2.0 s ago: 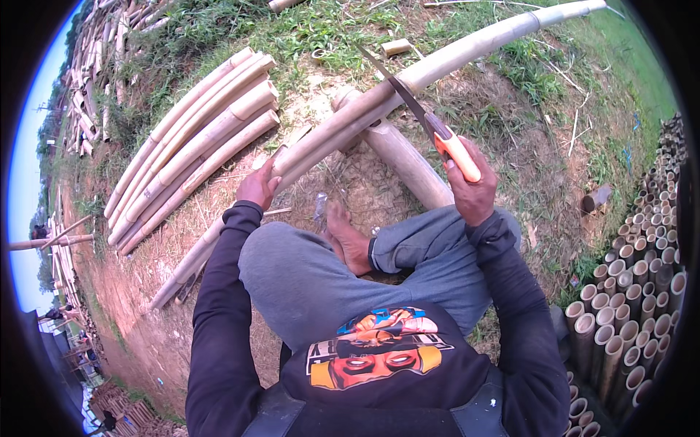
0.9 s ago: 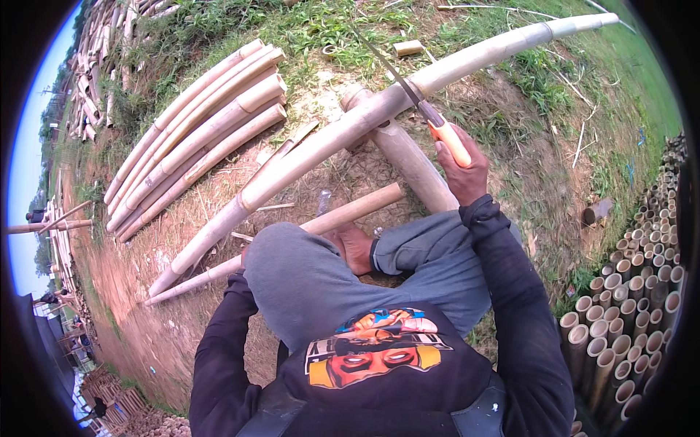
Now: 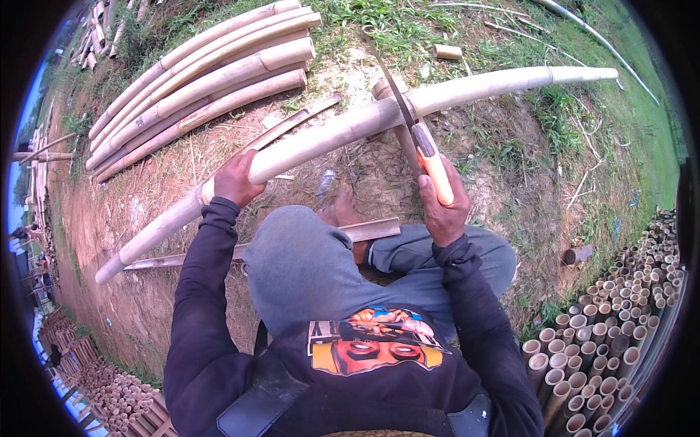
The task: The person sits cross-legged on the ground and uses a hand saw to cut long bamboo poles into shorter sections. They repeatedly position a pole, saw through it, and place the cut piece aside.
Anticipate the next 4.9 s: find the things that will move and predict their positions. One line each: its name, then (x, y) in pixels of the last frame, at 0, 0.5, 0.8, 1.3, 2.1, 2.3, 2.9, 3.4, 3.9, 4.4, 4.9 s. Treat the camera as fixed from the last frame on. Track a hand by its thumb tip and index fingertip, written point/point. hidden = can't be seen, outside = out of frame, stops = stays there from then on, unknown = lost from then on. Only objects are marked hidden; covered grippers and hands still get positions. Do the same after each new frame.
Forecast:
hand saw with orange handle: (419, 133) (408, 134) (403, 132) (422, 199) (372, 132) (383, 125) (389, 134) (398, 156) (413, 192) (372, 114) (389, 139)
long bamboo pole: (341, 129) (334, 133) (331, 132) (330, 134) (317, 139) (324, 137) stops
left hand: (263, 180)/(257, 153) (262, 183)/(257, 155) (294, 170)/(285, 138) (299, 167)/(287, 143) (286, 173)/(275, 146) (295, 170)/(282, 145) stops
right hand: (425, 178)/(441, 156) (418, 177)/(433, 154) (412, 175)/(424, 153) (430, 242)/(446, 220) (391, 163)/(402, 139) (399, 163)/(411, 140) (406, 176)/(416, 156) (415, 196)/(426, 175) (425, 236)/(439, 212) (386, 148)/(399, 132) (407, 174)/(418, 162)

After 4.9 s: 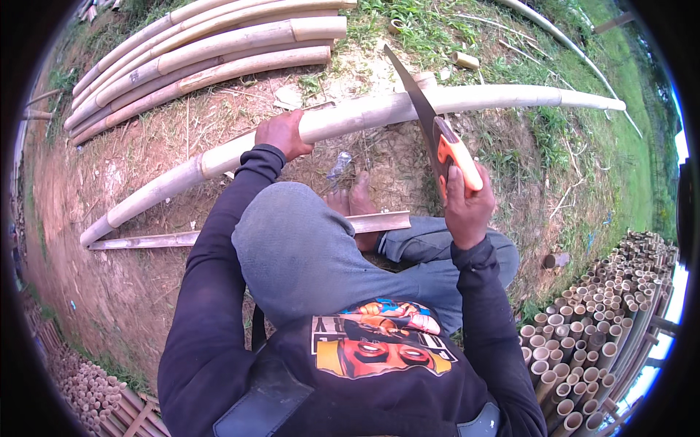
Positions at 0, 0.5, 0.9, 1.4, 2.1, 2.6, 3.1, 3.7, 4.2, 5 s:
hand saw with orange handle: (435, 128) (444, 164) (453, 191) (447, 169) (453, 198) (454, 204) (448, 187) (453, 210) (449, 193) (431, 129)
right hand: (451, 163)/(458, 154) (461, 201)/(467, 188) (468, 246)/(475, 229) (460, 221)/(467, 205) (464, 249)/(473, 233) (463, 259)/(470, 243) (459, 238)/(468, 225) (460, 258)/(469, 243) (457, 242)/(466, 228) (444, 173)/(451, 164)

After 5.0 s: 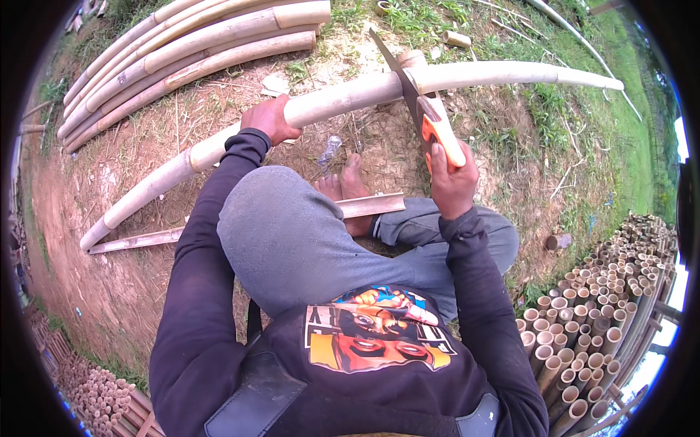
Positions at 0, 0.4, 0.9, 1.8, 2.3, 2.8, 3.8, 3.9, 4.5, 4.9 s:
hand saw with orange handle: (420, 107) (448, 182) (445, 172) (410, 84) (411, 85) (414, 95) (417, 111) (408, 78) (418, 100) (410, 81)
right hand: (436, 152)/(443, 142) (461, 234)/(469, 219) (457, 222)/(465, 208) (420, 121)/(429, 113) (422, 126)/(432, 117) (427, 141)/(435, 132) (436, 173)/(443, 163) (420, 126)/(427, 118) (420, 136)/(429, 131) (412, 115)/(421, 114)

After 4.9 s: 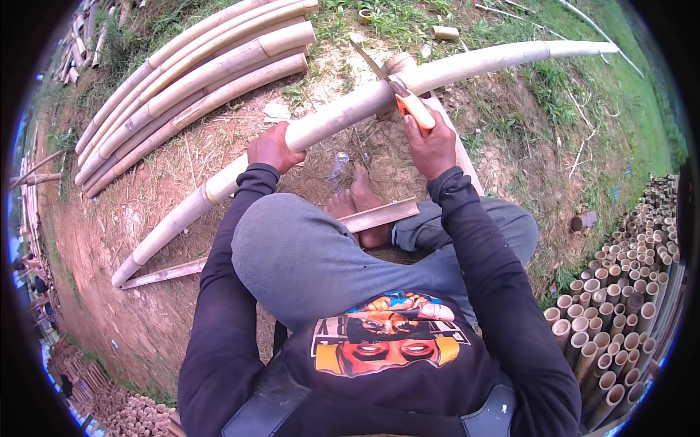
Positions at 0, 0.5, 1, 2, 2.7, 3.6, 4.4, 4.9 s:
hand saw with orange handle: (396, 87) (407, 109) (417, 127) (433, 153) (414, 116) (518, 152) stops
long bamboo pole: (337, 116) (337, 115) (338, 114) (334, 112) (328, 115) (242, 213) (178, 127) (180, 58)
left hand: (301, 153)/(287, 130) (300, 154)/(286, 128) (301, 154)/(285, 128) (297, 154)/(283, 127) (296, 151)/(283, 124) (246, 199)/(216, 211) (153, 131)/(157, 143) (215, 107)/(215, 108)
right hand: (408, 120)/(417, 117) (417, 144)/(426, 142) (427, 166)/(435, 158) (440, 199)/(448, 191) (420, 151)/(427, 149) (415, 151)/(423, 131) (335, 60)/(359, 42) (353, 115)/(346, 94)

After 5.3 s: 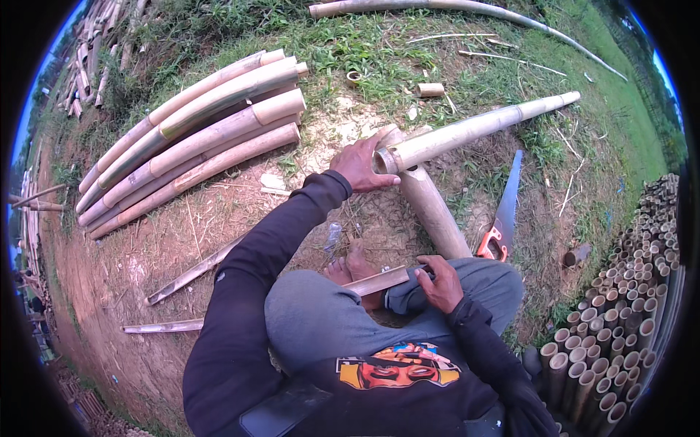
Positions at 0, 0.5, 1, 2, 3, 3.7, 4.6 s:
shorter bamboo pole section: (479, 127) (427, 139) (309, 212) (280, 183) stops
split bamboo measuring slat: (355, 288) (355, 288) (355, 288) (232, 318) (233, 209) (258, 204) (245, 208)
left hand: (390, 181)/(375, 135) (172, 235)/(174, 208) (138, 345)/(148, 319) (277, 310)/(270, 302) (322, 190)/(308, 174) stops
right hand: (417, 275)/(420, 261) (427, 211)/(419, 209) (329, 179)/(322, 178) (363, 284)/(357, 268) (425, 147)/(420, 124) (421, 158)/(421, 134) (457, 165)/(467, 145)

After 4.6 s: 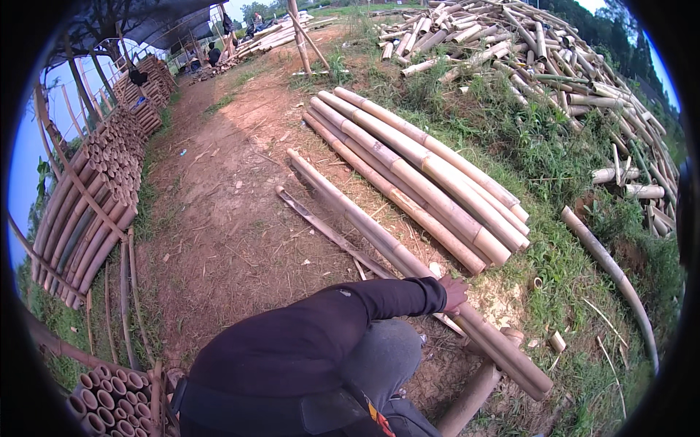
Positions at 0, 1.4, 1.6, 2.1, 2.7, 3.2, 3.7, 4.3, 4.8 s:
hand saw with orange handle: hidden (522, 431) (521, 420) (521, 417) (524, 414) (530, 408) (532, 411) (517, 396) (516, 396)
shorter bamboo pole section: (410, 268) (410, 268) (410, 268) (410, 268) (410, 268) (410, 268) (446, 298) (429, 287) (442, 298)
split bamboo measuring slat: (411, 262) (487, 338) (487, 339) (495, 348) (499, 352) (422, 339) (458, 353) stops
left hand: (453, 314)/(458, 301) (445, 299)/(454, 287) (444, 297)/(454, 284) (444, 299)/(454, 286) (445, 297)/(454, 284) (359, 286)/(370, 278) (442, 310)/(463, 291) (416, 298)/(434, 279) (469, 344)/(484, 327)
right hand: (513, 396)/(532, 393) outside outside outside outside (511, 433)/(522, 431) (512, 436)/(521, 435) (496, 420)/(507, 420) (501, 421)/(513, 418)

